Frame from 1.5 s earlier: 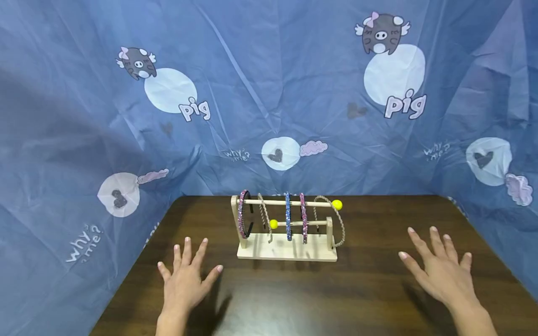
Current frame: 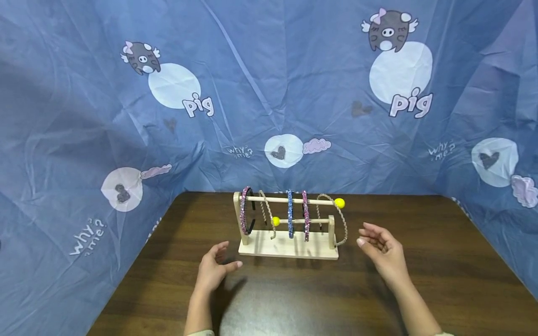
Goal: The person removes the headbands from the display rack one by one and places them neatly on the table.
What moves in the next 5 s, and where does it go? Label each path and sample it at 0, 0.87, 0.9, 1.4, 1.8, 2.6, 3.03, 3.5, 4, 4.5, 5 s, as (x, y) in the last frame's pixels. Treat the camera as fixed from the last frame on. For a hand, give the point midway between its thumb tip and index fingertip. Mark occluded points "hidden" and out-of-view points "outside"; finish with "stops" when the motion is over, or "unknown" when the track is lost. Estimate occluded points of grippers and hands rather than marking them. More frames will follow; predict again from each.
thin gold beaded headband: (332, 201) (332, 201) (332, 201) (332, 200) (332, 200) (334, 194) (338, 183) (351, 176) (367, 186) (357, 188) (349, 195)
left hand: (234, 248) (242, 236) (243, 235) (251, 233) (252, 236) stops
right hand: (355, 229) (338, 222) (338, 221) (335, 222) (333, 222) (330, 219) (336, 214) (347, 209) (356, 209) (351, 210) (346, 216)

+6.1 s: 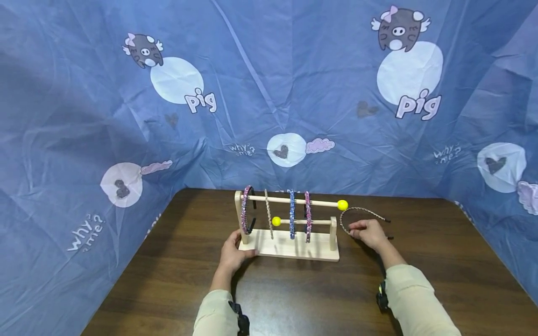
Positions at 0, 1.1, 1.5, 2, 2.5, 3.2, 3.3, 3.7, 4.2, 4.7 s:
pink glitter headband: (308, 209) (308, 209) (308, 209) (308, 209) (308, 209) (311, 203) (311, 203) (325, 196) (335, 190) (346, 186)
right hand: (344, 228) (339, 224) (336, 227) (321, 224) (310, 224) (305, 223) (306, 223) (319, 219) (328, 216) (337, 213)

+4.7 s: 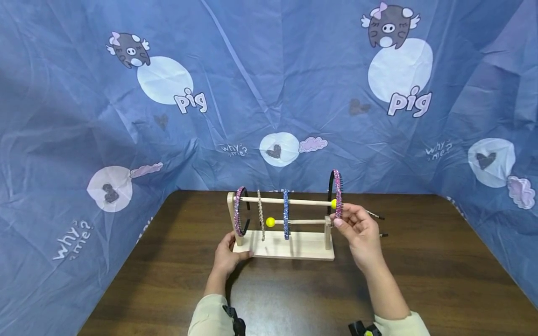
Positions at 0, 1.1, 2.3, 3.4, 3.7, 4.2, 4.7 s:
pink glitter headband: (339, 186) (373, 189) (396, 202) (404, 210) (398, 214) (398, 219) (394, 223)
right hand: (331, 213) (360, 216) (388, 227) (396, 228) (397, 232) stops

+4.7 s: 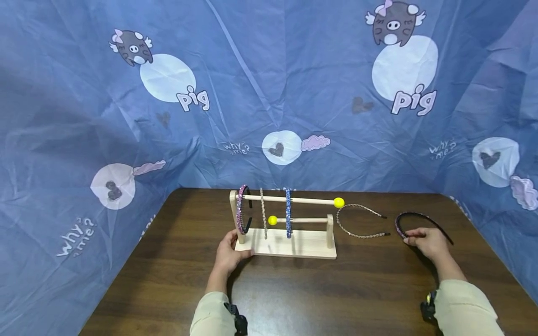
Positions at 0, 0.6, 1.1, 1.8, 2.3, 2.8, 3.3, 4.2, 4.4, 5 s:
blue glitter headband: (288, 205) (288, 205) (288, 205) (288, 205) (288, 205) (288, 205) (288, 205) (299, 198) (305, 194) (331, 186)
right hand: (396, 233) (398, 228) (387, 224) (358, 222) (337, 223) (308, 221) (287, 224) (295, 222) (302, 219) (323, 215)

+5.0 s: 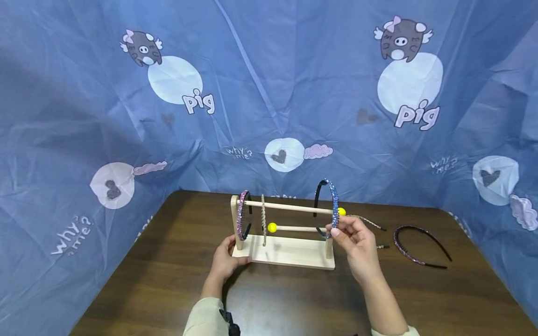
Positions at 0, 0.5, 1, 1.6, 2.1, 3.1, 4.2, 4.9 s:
blue glitter headband: (335, 194) (369, 188) (374, 212) (364, 240) (363, 253) (360, 268) stops
right hand: (326, 223) (354, 220) (360, 236) (355, 259) (354, 269) (349, 275) (283, 232) (263, 230)

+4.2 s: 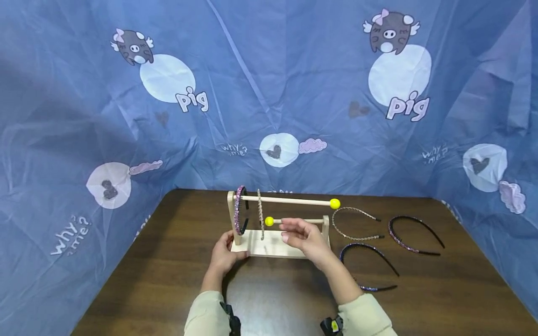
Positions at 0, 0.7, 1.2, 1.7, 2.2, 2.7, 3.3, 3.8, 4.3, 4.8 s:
beige braided headband: (260, 204) (261, 205) (269, 197) (295, 189) (311, 186) (323, 182) (343, 178) (361, 171) (393, 188) (404, 224)
right hand: (279, 226) (260, 225) (265, 221) (288, 219) (303, 218) (312, 216) (326, 212) (342, 207) (375, 224) (393, 254)

